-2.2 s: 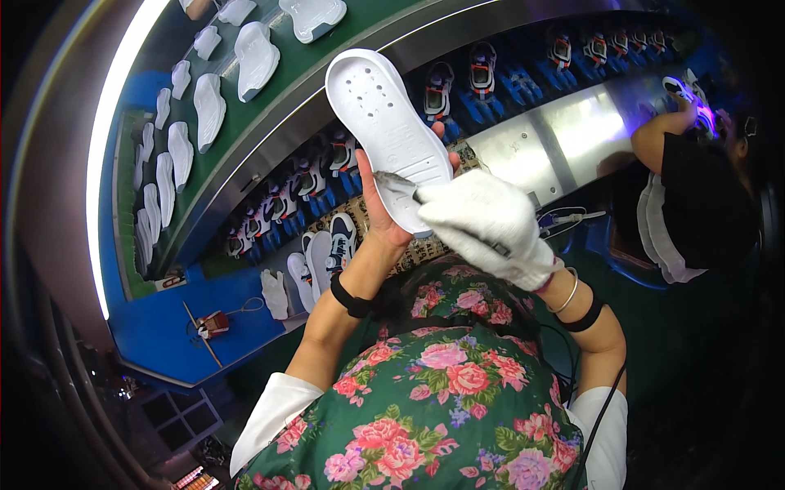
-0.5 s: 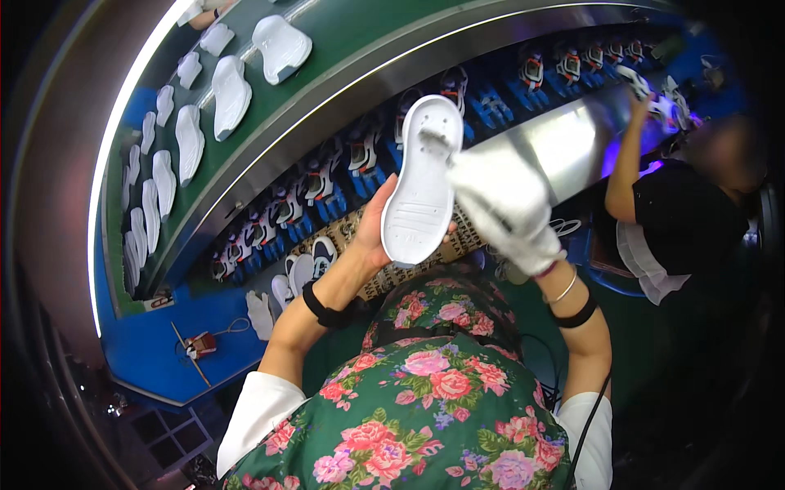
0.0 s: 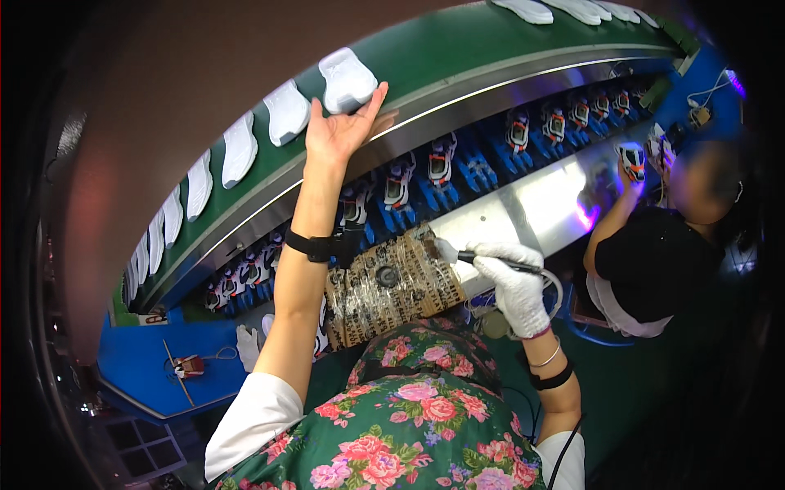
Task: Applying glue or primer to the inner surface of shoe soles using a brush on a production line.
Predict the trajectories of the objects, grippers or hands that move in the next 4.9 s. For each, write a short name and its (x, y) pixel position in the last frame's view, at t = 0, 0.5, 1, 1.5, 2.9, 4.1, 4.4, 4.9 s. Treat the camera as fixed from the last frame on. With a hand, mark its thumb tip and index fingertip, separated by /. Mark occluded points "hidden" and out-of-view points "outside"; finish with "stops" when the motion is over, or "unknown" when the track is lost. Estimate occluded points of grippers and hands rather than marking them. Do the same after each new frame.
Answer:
white shoe sole: (347, 80) (326, 89) (306, 100) stops
white shoe sole: (525, 10) (538, 28) (546, 41) (397, 144) (392, 288) (330, 283) (310, 264) (339, 254)
black-handled glue brush with hose: (464, 256) (494, 263) (515, 266) (488, 249) (376, 285) (352, 314) (346, 321) (362, 314)
left hand: (312, 99)/(360, 82) (508, 40)/(501, 40) (508, 26)/(498, 15) (389, 143)/(411, 124) (348, 261)/(408, 240) (295, 277)/(356, 246) (278, 259)/(347, 242) (290, 227)/(367, 216)
right hand: (481, 266)/(479, 256) (510, 269)/(508, 259) (518, 270)/(514, 259) (503, 254)/(500, 245) (400, 312)/(387, 302) (388, 327)/(377, 319) (372, 336)/(362, 328) (384, 337)/(368, 332)

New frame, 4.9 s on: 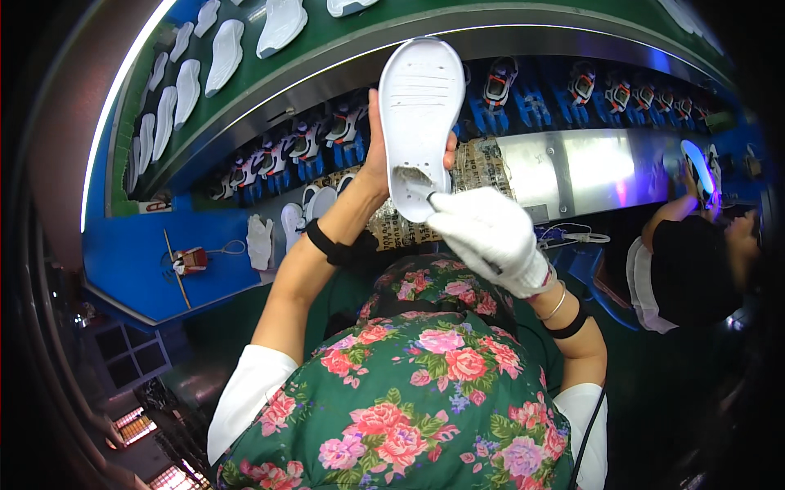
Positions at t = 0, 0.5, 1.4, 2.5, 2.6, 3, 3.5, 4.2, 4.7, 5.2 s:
white shoe sole: (418, 127) (450, 147) (454, 183) (456, 152) (454, 143) (455, 127) (458, 124) (482, 124) (499, 118) (495, 157)
black-handled glue brush with hose: (433, 197) (429, 220) (473, 196) (468, 178) (493, 149) (479, 178) (480, 195) (479, 205) (468, 230) (546, 147)
left hand: (356, 95)/(449, 100) (417, 91)/(483, 133) (411, 173)/(456, 167) (424, 146)/(484, 147) (415, 136)/(484, 134) (414, 126)/(485, 121) (408, 113)/(488, 120) (428, 100)/(505, 123) (447, 92)/(517, 121) (455, 130)/(513, 153)
right hand: (450, 229)/(439, 218) (448, 248)/(436, 237) (487, 213)/(487, 200) (493, 205)/(492, 185) (504, 192)/(503, 173) (488, 225)/(486, 206) (487, 237)/(486, 224) (492, 245)/(492, 231) (489, 249)/(491, 233) (546, 185)/(547, 170)

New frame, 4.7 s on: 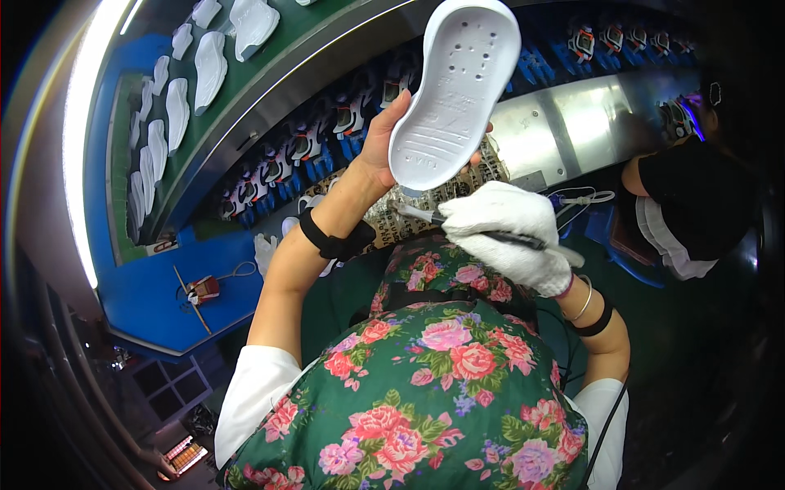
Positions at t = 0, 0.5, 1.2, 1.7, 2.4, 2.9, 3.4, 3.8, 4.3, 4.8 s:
white shoe sole: (451, 96) (460, 134) outside outside outside stops
white shoe sole: hidden hidden hidden hidden hidden (458, 143) (461, 162) (435, 177) (415, 156) (411, 148)
black-handled glue brush with hose: (437, 217) (503, 114) (549, 145) (596, 166) (587, 160) (566, 135) (485, 101) (460, 120) (410, 178) (435, 186)
left hand: (390, 84)/(471, 93) (413, 117)/(478, 127) outside unknown
right hand: (464, 231)/(460, 216) (513, 154)/(508, 138) (571, 159)/(571, 142) (607, 180)/(606, 167) (594, 174)/(595, 161) (586, 153)/(589, 132) (500, 153)/(500, 121) (468, 173)/(467, 151) (436, 206)/(425, 190) (458, 229)/(445, 216)

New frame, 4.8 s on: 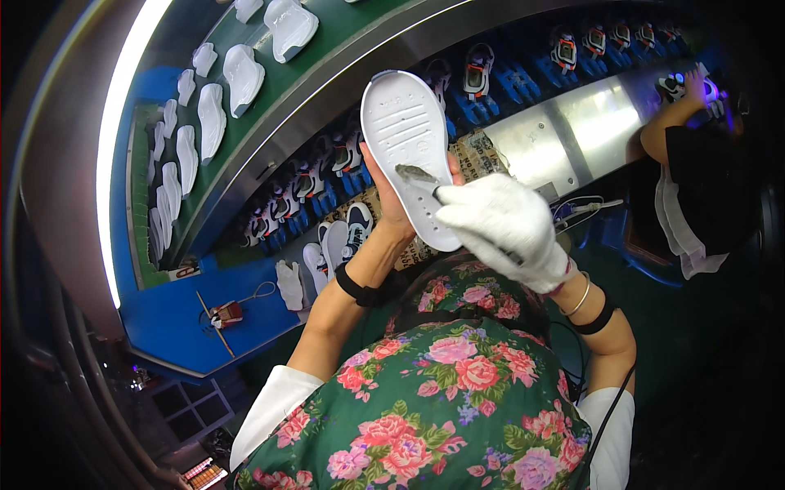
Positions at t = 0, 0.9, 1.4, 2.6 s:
white shoe sole: (412, 157) (443, 154) (363, 10) (472, 145)
black-handled glue brush with hose: (438, 191) (448, 235) (510, 109) (487, 119)
left hand: (354, 148)/(440, 137) (381, 112)/(468, 122) (322, 32)/outside (435, 161)/(487, 147)
right hand: (464, 230)/(450, 216) (468, 264)/(456, 257) (539, 116)/(531, 97) (503, 175)/(499, 151)

